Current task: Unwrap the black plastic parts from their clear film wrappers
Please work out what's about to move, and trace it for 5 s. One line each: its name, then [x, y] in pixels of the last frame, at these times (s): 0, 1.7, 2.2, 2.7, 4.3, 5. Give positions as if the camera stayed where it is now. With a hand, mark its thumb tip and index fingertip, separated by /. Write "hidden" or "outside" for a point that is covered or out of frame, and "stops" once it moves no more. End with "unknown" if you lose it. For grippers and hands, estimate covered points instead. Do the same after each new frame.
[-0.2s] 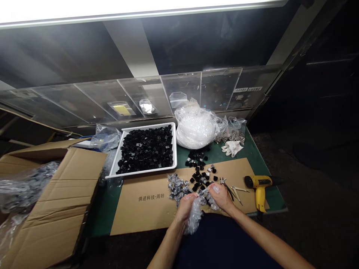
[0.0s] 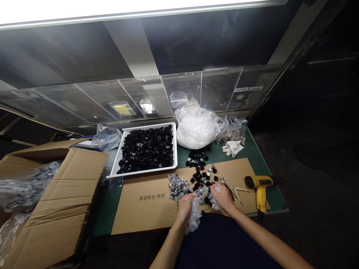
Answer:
bunch of clear film wrappers: [195, 214] [179, 231] [178, 239] [185, 228] hidden [184, 221]
bunch of clear film wrappers: [215, 200] [208, 213] [212, 217] [212, 220] [210, 211] [210, 208]
left hand: [195, 195]/[196, 196] [181, 206]/[181, 210] [183, 216]/[179, 217] [188, 210]/[186, 215] unknown
right hand: [213, 188]/[212, 190] [196, 198]/[194, 202] [200, 211]/[203, 214] [201, 212]/[203, 215] [205, 205]/[206, 207] [204, 199]/[201, 194]

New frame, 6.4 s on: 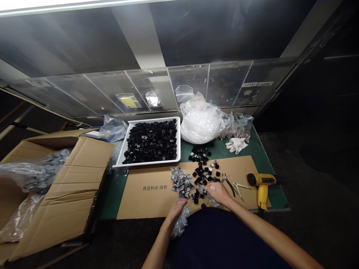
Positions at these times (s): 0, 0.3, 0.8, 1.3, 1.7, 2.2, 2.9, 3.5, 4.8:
bunch of clear film wrappers: [181, 221] [186, 219] [192, 210] [191, 212] [190, 211] [189, 214] [179, 219] [179, 217] [181, 224]
bunch of clear film wrappers: [213, 197] [212, 192] [215, 199] [210, 202] [212, 202] [210, 203] [210, 188] [211, 200] [210, 194]
left hand: [189, 200]/[187, 203] [191, 203]/[189, 203] [195, 196]/[193, 197] [198, 195]/[197, 195] [197, 194]/[196, 196] [198, 198]/[196, 199] [183, 200]/[181, 204] [182, 198]/[181, 201] [185, 205]/[184, 205]
right hand: [207, 188]/[206, 190] [211, 184]/[210, 187] [214, 191]/[215, 195] [206, 193]/[203, 190] [209, 196]/[208, 198] [204, 196]/[204, 197] [211, 183]/[210, 185] [212, 195]/[210, 194] [212, 189]/[210, 189]

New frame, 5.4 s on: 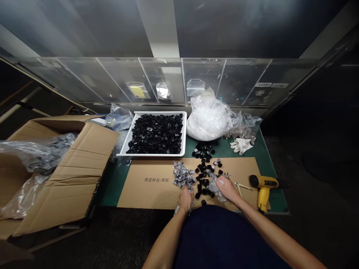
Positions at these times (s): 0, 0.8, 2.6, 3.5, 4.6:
bunch of clear film wrappers: [183, 207] [193, 211] [197, 203] [184, 195] [197, 201]
bunch of clear film wrappers: [217, 188] [213, 199] [219, 195] [215, 191] [213, 197]
small black plastic part: hidden [202, 191] [204, 181] hidden hidden
left hand: [194, 191]/[191, 188] [202, 192]/[204, 191] [204, 186]/[203, 181] [197, 181]/[194, 177] [206, 181]/[205, 181]
right hand: [218, 182]/[218, 184] [207, 190]/[206, 191] [218, 183]/[218, 187] [216, 188]/[214, 184] [212, 188]/[212, 190]

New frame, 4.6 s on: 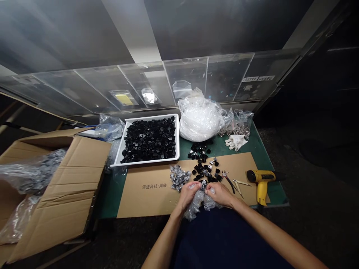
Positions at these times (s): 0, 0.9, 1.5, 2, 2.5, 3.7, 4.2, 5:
bunch of clear film wrappers: [194, 205] [183, 203] [179, 202] [185, 209] [188, 203] [189, 213] [188, 212] [177, 198]
bunch of clear film wrappers: [209, 200] [212, 190] [214, 197] [212, 202] [216, 201] [211, 200] [205, 191] [213, 189]
right hand: [207, 191]/[208, 192] [214, 181]/[214, 184] [214, 186]/[210, 186] [204, 192]/[210, 193] [215, 192]/[215, 192] [206, 189]/[205, 191] [207, 184]/[206, 186] [215, 183]/[216, 184]

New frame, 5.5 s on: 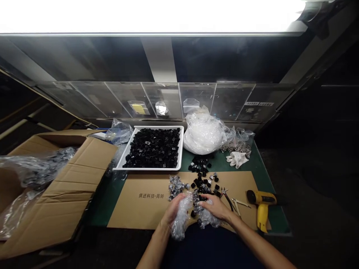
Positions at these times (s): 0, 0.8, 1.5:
bunch of clear film wrappers: [181, 218] [183, 207] [183, 201]
bunch of clear film wrappers: [207, 214] [209, 207] [219, 218]
right hand: [202, 202]/[200, 196] [209, 195]/[208, 200] [218, 208]/[218, 209]

